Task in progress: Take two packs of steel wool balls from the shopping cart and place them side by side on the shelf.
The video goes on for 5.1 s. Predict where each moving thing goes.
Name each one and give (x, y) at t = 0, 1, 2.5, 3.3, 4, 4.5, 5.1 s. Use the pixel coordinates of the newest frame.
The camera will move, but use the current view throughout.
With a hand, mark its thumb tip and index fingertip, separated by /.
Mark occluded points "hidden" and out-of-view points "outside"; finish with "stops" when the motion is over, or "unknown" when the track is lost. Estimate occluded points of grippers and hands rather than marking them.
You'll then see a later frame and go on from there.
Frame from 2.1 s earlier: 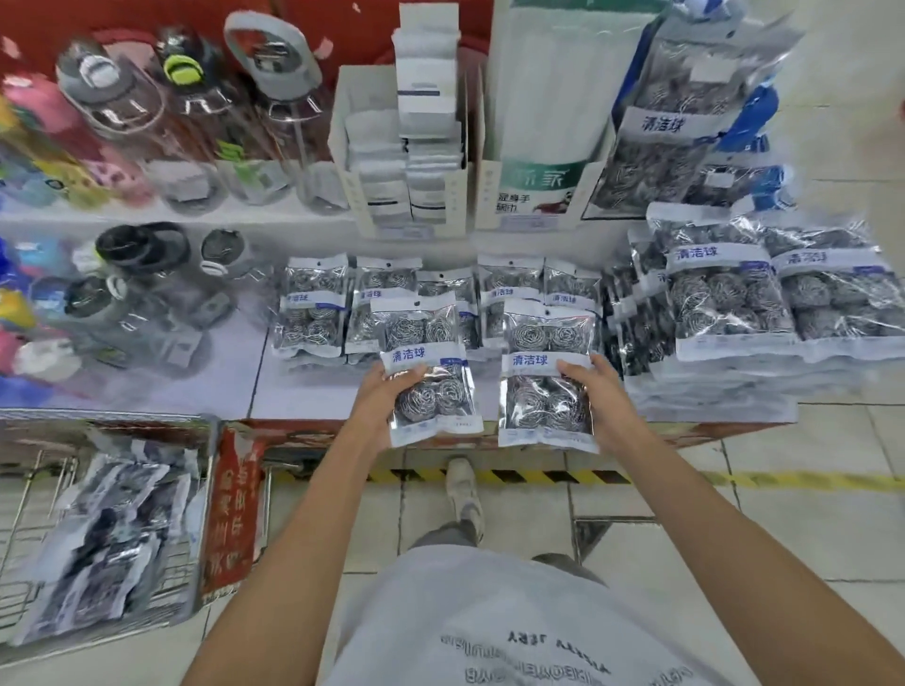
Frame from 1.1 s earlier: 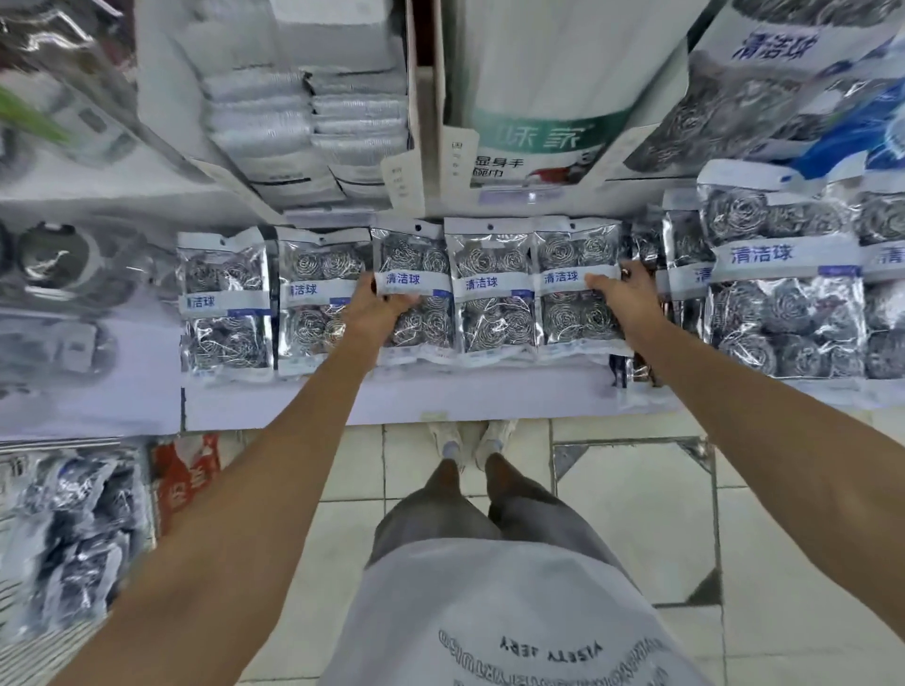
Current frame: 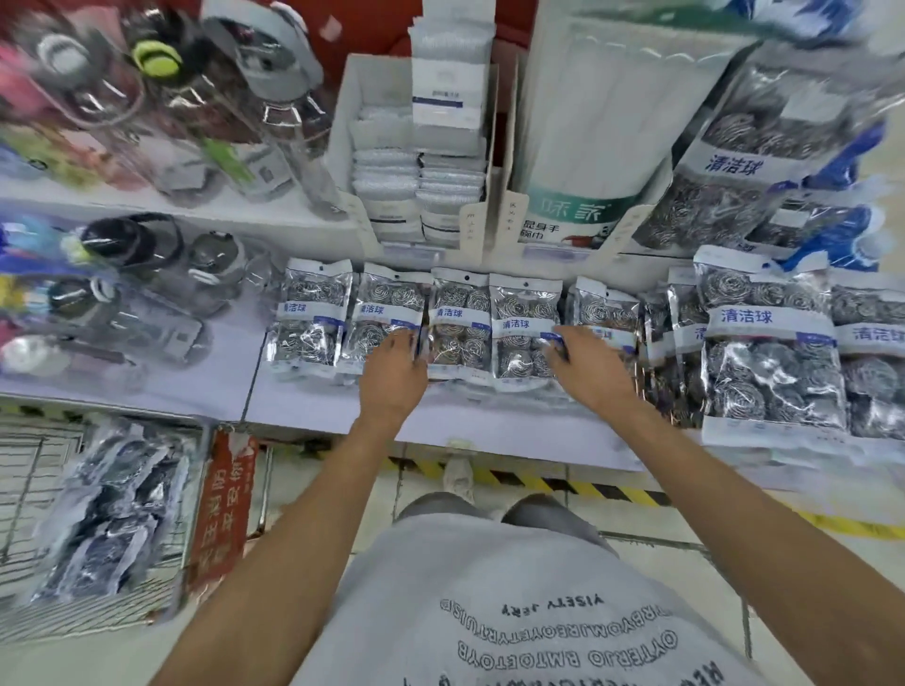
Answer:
silver pack of steel wool balls: hidden hidden (19, 531) (23, 528) (0, 570) outside (67, 519)
silver pack of steel wool balls: hidden hidden (79, 475) (85, 489) (45, 504) outside (190, 470)
left hand: (417, 356)/(410, 347) (151, 684)/(137, 676) (57, 503)/(30, 523) (28, 531)/(34, 533) (6, 577)/(22, 567) outside (48, 549)/(63, 528)
right hand: (548, 349)/(555, 332) (254, 581)/(249, 540) (81, 484)/(104, 460) (73, 504)/(118, 458) (40, 513)/(68, 480) outside/(5, 520) (179, 487)/(209, 461)

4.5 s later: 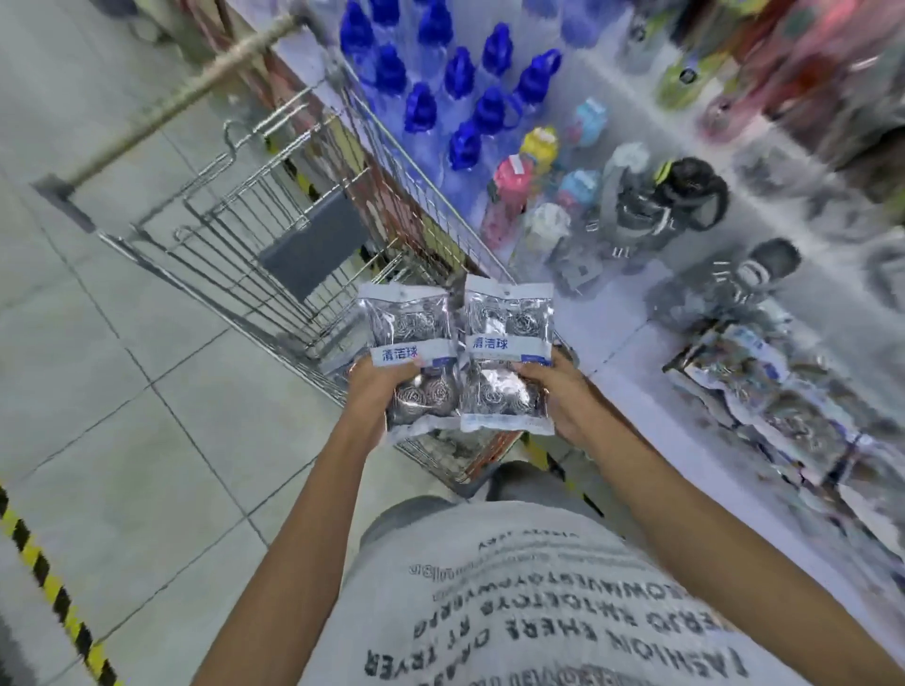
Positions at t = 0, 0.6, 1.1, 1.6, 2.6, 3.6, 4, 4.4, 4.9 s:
silver pack of steel wool balls: (412, 358) (605, 415) (773, 472) (811, 409) (787, 356) stops
silver pack of steel wool balls: (506, 354) (735, 471) (901, 571) (899, 497) (850, 420) (852, 428) stops
left hand: (428, 367)/(414, 361) (603, 434)/(594, 416) (786, 495)/(745, 467) (791, 423)/(786, 406) (775, 350)/(761, 341) (692, 452)/(670, 419) (553, 528)/(530, 500) (466, 500)/(448, 477) (423, 405)/(406, 394)
right hand: (510, 371)/(517, 353) (732, 481)/(748, 474) (899, 581)/outside (904, 506)/outside (862, 428)/(876, 441) (812, 491)/(808, 456) (674, 524)/(665, 475) (551, 473)/(548, 439) (481, 370)/(483, 352)

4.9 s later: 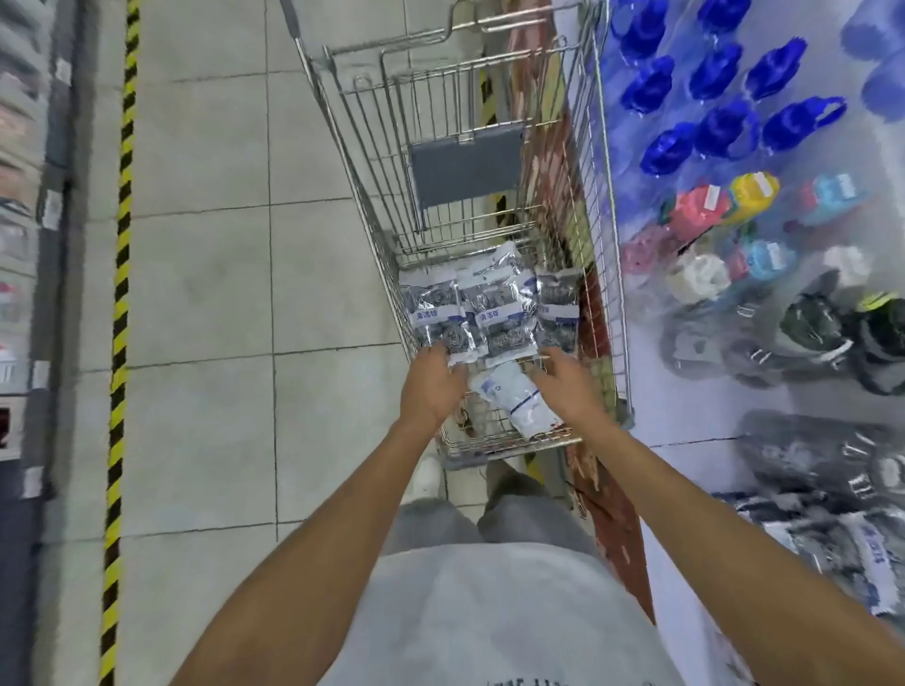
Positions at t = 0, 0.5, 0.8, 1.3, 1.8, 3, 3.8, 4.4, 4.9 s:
silver pack of steel wool balls: (443, 317) (443, 317) (442, 321) (444, 319) (457, 332) (558, 501) outside outside outside
silver pack of steel wool balls: (501, 317) (501, 317) (496, 315) (497, 315) (520, 310) (654, 650) outside outside outside
left hand: (458, 364)/(448, 347) (450, 335)/(421, 316) (447, 336)/(419, 327) (455, 323)/(415, 329) (468, 337)/(439, 326) (554, 521)/(560, 495) outside outside outside
right hand: (527, 366)/(539, 352) (505, 306)/(516, 297) (502, 318)/(520, 304) (495, 312)/(509, 309) (516, 310)/(524, 306) (681, 660)/(705, 664) outside outside outside

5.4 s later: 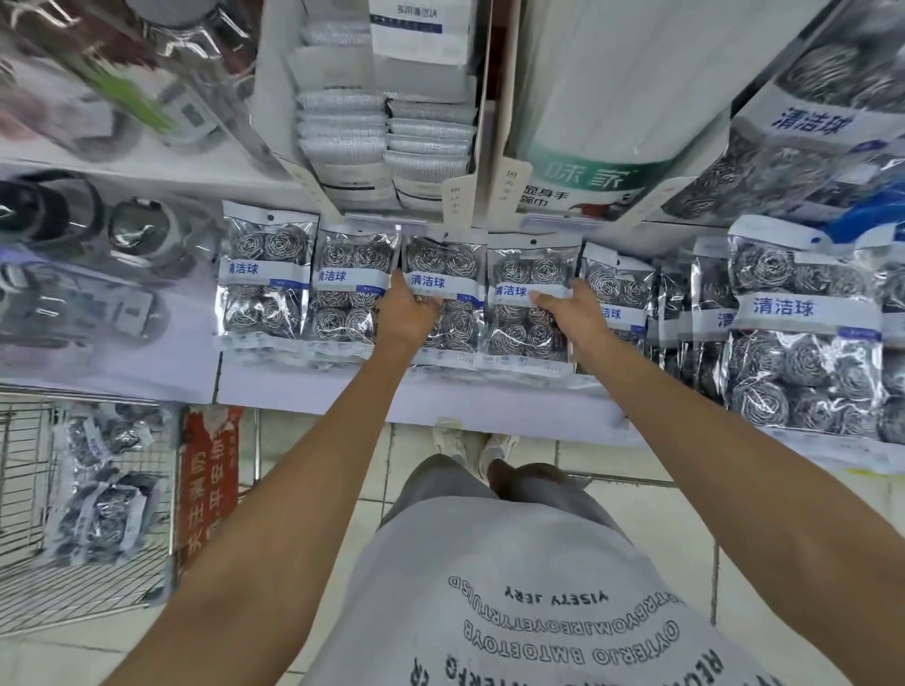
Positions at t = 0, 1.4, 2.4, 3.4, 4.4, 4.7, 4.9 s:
silver pack of steel wool balls: hidden (105, 503) (105, 503) (90, 512) (74, 526) outside outside
silver pack of steel wool balls: (152, 380) (152, 380) (152, 380) (160, 381) (164, 402) (116, 414) (107, 408)
left hand: (437, 297)/(406, 272) (250, 605)/(222, 584) outside (77, 536)/(83, 551) (46, 552)/(42, 548) outside outside
right hand: (530, 286)/(568, 275) (350, 546)/(342, 492) (4, 626)/(13, 580) (77, 443)/(84, 415) (60, 452)/(63, 432) outside outside

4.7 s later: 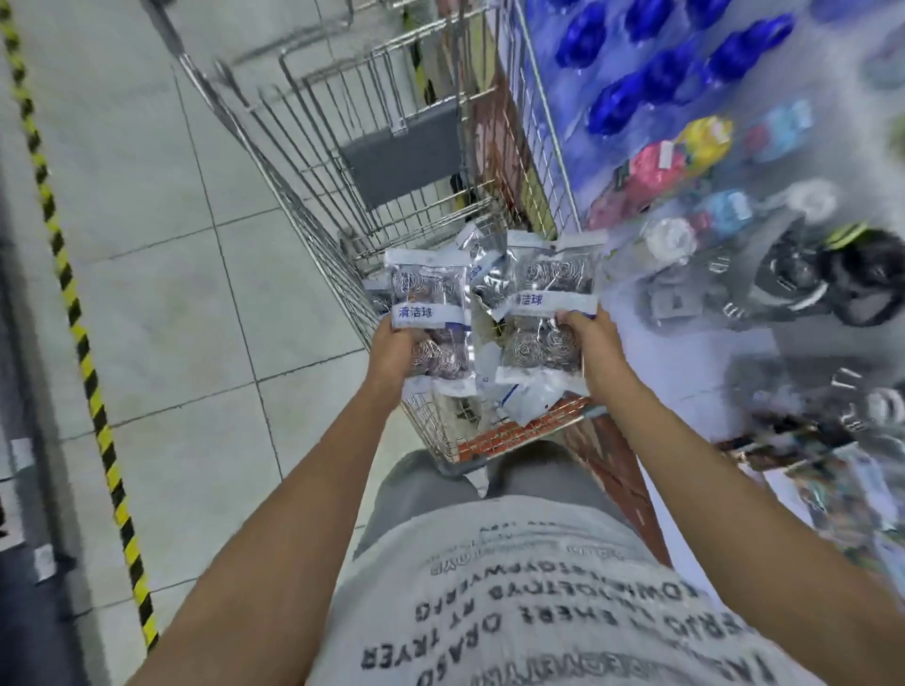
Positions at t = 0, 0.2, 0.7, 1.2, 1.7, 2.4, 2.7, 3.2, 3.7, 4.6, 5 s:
silver pack of steel wool balls: (431, 321) (444, 332) (538, 436) (712, 623) outside outside (903, 679) (897, 669) outside outside outside
silver pack of steel wool balls: (550, 310) (590, 348) (697, 552) outside outside outside outside outside outside outside outside
left hand: (426, 346)/(425, 322) (442, 338)/(432, 330) (547, 468)/(529, 426) outside/(711, 610) outside outside outside outside outside outside outside
right hand: (557, 313)/(565, 301) (597, 351)/(611, 336) (713, 582)/(720, 562) outside outside outside outside outside outside outside outside

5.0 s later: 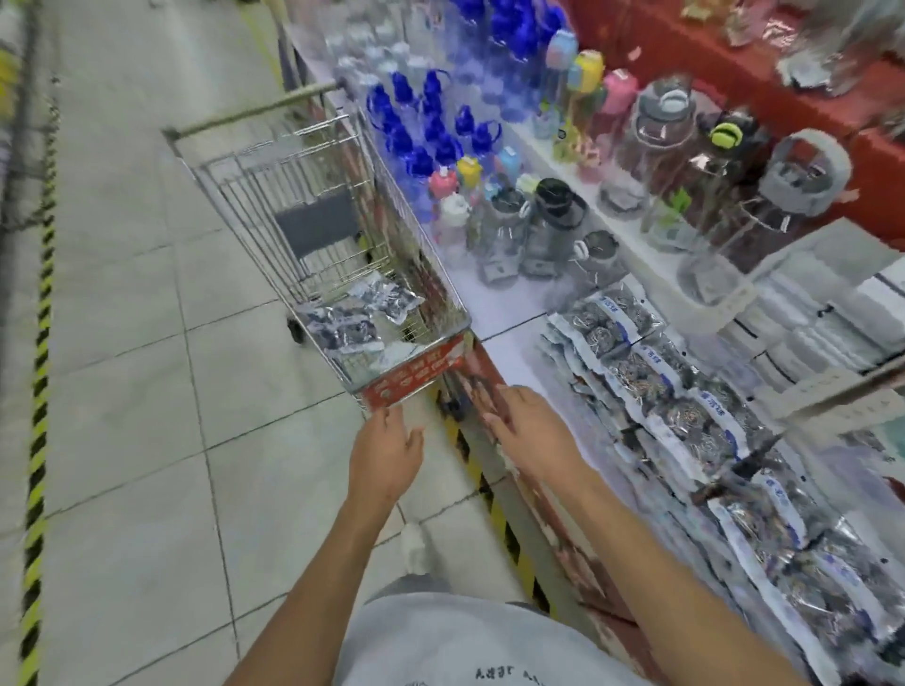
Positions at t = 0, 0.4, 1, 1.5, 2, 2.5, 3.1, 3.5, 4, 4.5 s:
silver pack of steel wool balls: (356, 330) (356, 330) (356, 330) (356, 330) (348, 333) (323, 303) (352, 280) (438, 306) (537, 337) (580, 318)
silver pack of steel wool balls: (386, 297) (386, 297) (386, 297) (386, 297) (374, 301) (368, 277) (429, 287) (526, 348) (612, 401) (632, 363)
left hand: (418, 425)/(404, 418) (335, 357)/(322, 353) (328, 292)/(318, 299) (336, 318)/(322, 323) (345, 327)/(335, 326) (320, 297)/(314, 285) (340, 265)/(340, 255) (427, 294)/(434, 281) (544, 325)/(535, 306) (584, 300)/(574, 289)
right hand: (490, 413)/(497, 391) (402, 357)/(405, 333) (366, 269)/(373, 266) (367, 274)/(370, 272) (366, 298)/(386, 287) (360, 271)/(371, 263) (417, 272)/(429, 271) (523, 324)/(546, 338) (632, 375)/(676, 398) (644, 343)/(678, 361)

